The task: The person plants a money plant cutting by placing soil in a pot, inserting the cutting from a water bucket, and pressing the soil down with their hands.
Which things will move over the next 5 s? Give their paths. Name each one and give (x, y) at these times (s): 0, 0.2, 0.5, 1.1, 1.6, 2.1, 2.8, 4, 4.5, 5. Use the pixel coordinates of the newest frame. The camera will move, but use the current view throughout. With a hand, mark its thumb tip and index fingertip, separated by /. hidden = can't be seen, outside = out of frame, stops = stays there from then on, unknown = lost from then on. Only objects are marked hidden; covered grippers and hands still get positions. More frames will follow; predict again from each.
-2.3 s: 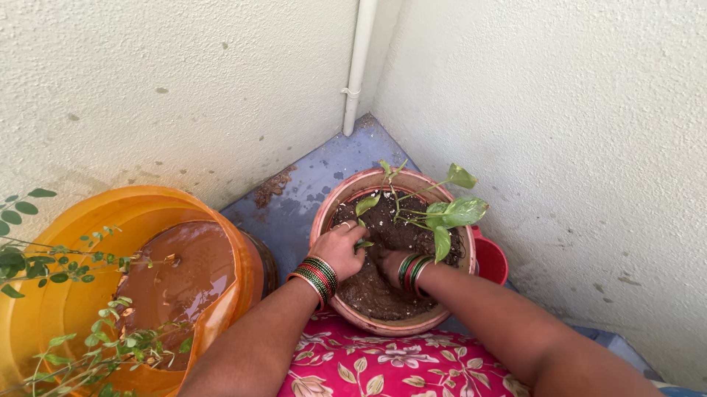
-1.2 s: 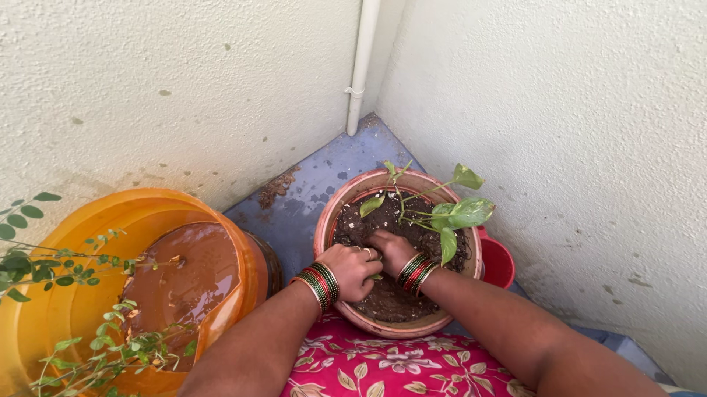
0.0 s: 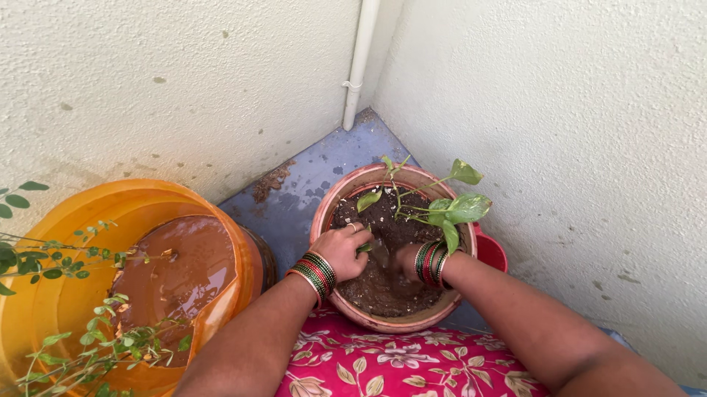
small money plant sprig: (365, 248) (363, 248) (363, 247) (365, 247) hidden hidden hidden hidden hidden (384, 281)
left hand: (363, 253)/(369, 235) (362, 252)/(368, 239) (362, 252)/(368, 237) (370, 255)/(370, 245) (452, 206)/(436, 198) (387, 211)/(377, 200) (468, 249)/(456, 236) (469, 238)/(459, 223) (562, 283)/(549, 236) (403, 161)/(416, 151)
right hand: (412, 275)/(396, 274) (386, 265)/(368, 244) (406, 284)/(394, 272) (394, 256)/(388, 244) (490, 212)/(483, 200) outside (621, 396)/(616, 384) unknown

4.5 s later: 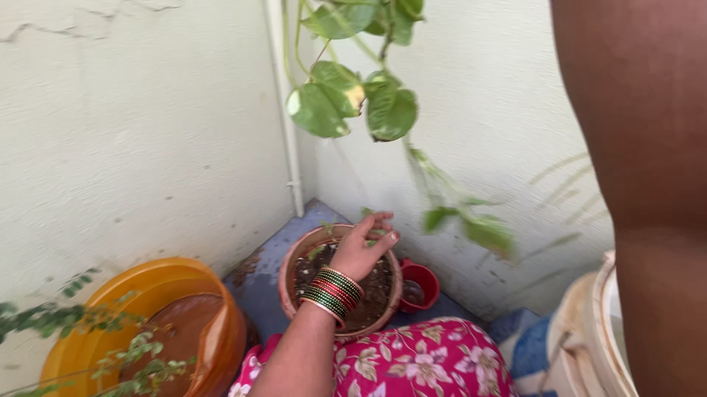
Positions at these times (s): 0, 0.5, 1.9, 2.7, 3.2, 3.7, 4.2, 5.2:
long leafy money plant vine cutting: hidden hidden (279, 222) (283, 237) (292, 244) (299, 249) (306, 259) (310, 259)
left hand: (396, 236)/(388, 216) (286, 200)/(302, 197) (300, 221)/(289, 207) (307, 230)/(299, 214) (315, 245)/(304, 241) (310, 243)/(307, 253) (278, 229)/(283, 236) (285, 231)/(290, 233)

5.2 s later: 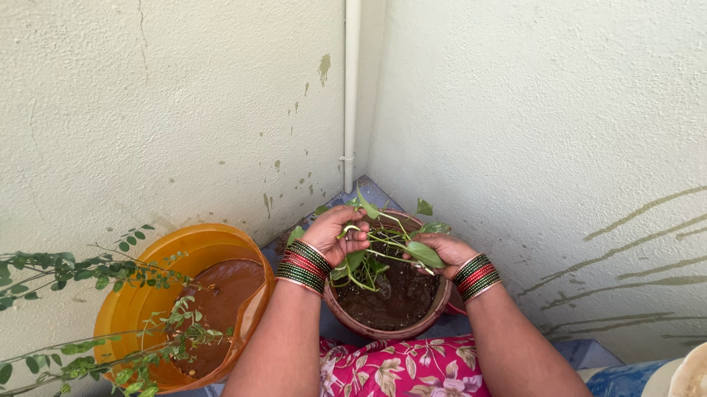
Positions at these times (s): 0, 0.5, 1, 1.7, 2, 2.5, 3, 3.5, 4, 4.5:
long leafy money plant vine cutting: (373, 243) (375, 240) (369, 244) (375, 244) (375, 244) (375, 238) (378, 239) (375, 239) (374, 224) (378, 230)
left hand: (356, 210)/(360, 213) (355, 208)/(357, 210) (377, 221)/(373, 212) (384, 234)/(376, 214) (382, 232)/(371, 212) (374, 225)/(361, 205) (371, 222)/(367, 206) (364, 209)/(360, 201) (394, 248)/(391, 233) (390, 229)/(392, 226)
right hand: (416, 237)/(409, 243) (418, 232)/(416, 230) (388, 238)/(383, 231) (395, 242)/(396, 237) (395, 244)/(397, 237) (414, 227)/(415, 225) (480, 212)/(484, 199) (415, 244)/(407, 248) (419, 221)/(403, 230) (422, 218)/(414, 207)

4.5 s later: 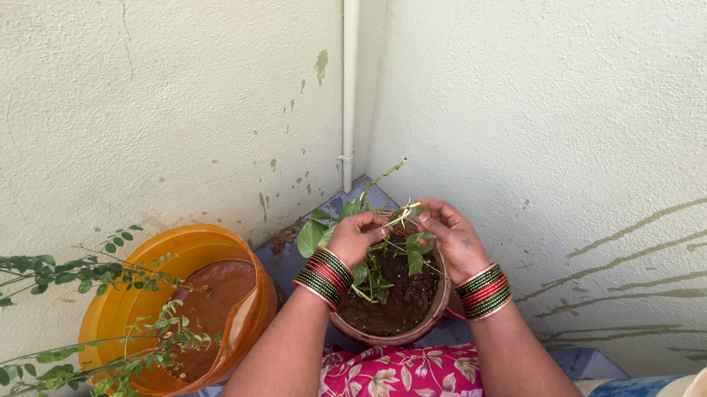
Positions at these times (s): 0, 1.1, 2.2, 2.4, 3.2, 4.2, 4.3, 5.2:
long leafy money plant vine cutting: (376, 232) (366, 236) (378, 201) (380, 184) (400, 191) (391, 186) (391, 188) (373, 228)
left hand: (388, 231)/(390, 227) (383, 216)/(386, 238) (381, 241)/(385, 234) (376, 233)/(382, 224) (385, 244)/(380, 225) (384, 238)/(380, 214) (383, 234)/(381, 212) (371, 219)/(376, 213)
right hand: (421, 220)/(413, 209) (397, 248)/(386, 240) (400, 190)/(382, 187) (404, 181)/(390, 168) (408, 191)/(414, 172) (408, 190)/(405, 166) (400, 195)/(398, 168) (383, 234)/(377, 215)

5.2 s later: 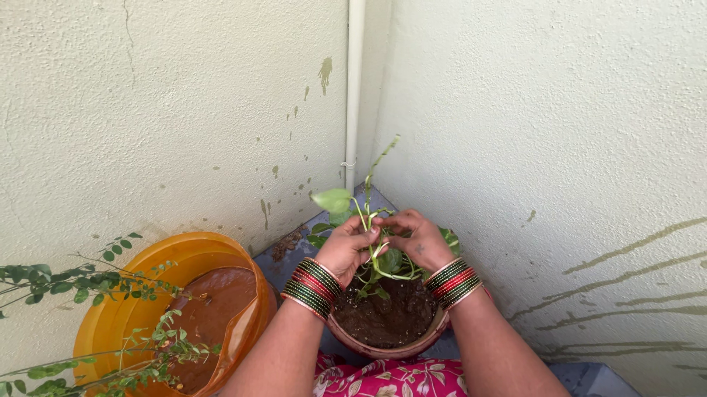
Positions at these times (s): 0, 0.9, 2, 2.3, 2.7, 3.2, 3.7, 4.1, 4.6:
left hand: (376, 229)/(382, 223) (387, 243)/(390, 226) (381, 226)/(375, 207) (380, 223)/(373, 205) (377, 219)/(368, 202) (381, 227)/(377, 202) (395, 246)/(397, 225) (394, 238)/(397, 226) (395, 229)/(396, 228)
right hand: (388, 243)/(382, 223) (404, 251)/(408, 244) (388, 256)/(396, 233) (387, 256)/(389, 231) (391, 247)/(397, 232) (476, 238)/(478, 223) (392, 239)/(389, 225) (396, 245)/(397, 237) (401, 243)/(399, 234)

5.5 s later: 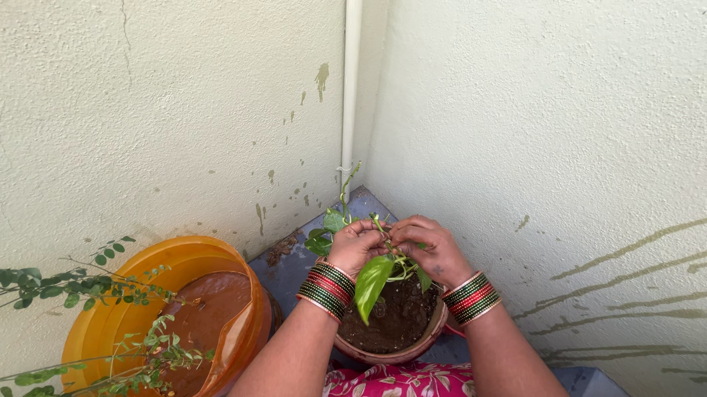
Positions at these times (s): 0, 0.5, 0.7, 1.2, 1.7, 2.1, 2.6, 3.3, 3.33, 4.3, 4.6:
long leafy money plant vine cutting: (378, 245) (383, 250) (382, 251) (380, 249) (370, 222) (391, 155) (388, 161) (397, 164) (395, 165) (382, 212) (380, 211)
left hand: (381, 233)/(383, 226) (371, 228)/(371, 221) (372, 230)/(374, 224) (381, 232)/(387, 225) (403, 254)/(410, 239) (410, 259)/(414, 241) (401, 255)/(410, 245) (309, 196)/(322, 195) (311, 193)/(328, 197) (364, 218)/(358, 215) (365, 218)/(358, 213)
right hand: (397, 248)/(393, 243) (443, 224)/(444, 221) (480, 240)/(484, 235) (401, 241)/(395, 222) (400, 220)/(389, 213) (423, 160)/(410, 144) (416, 152)/(413, 124) (426, 174)/(430, 132) (425, 178)/(429, 134) (401, 229)/(413, 204) (392, 233)/(397, 210)

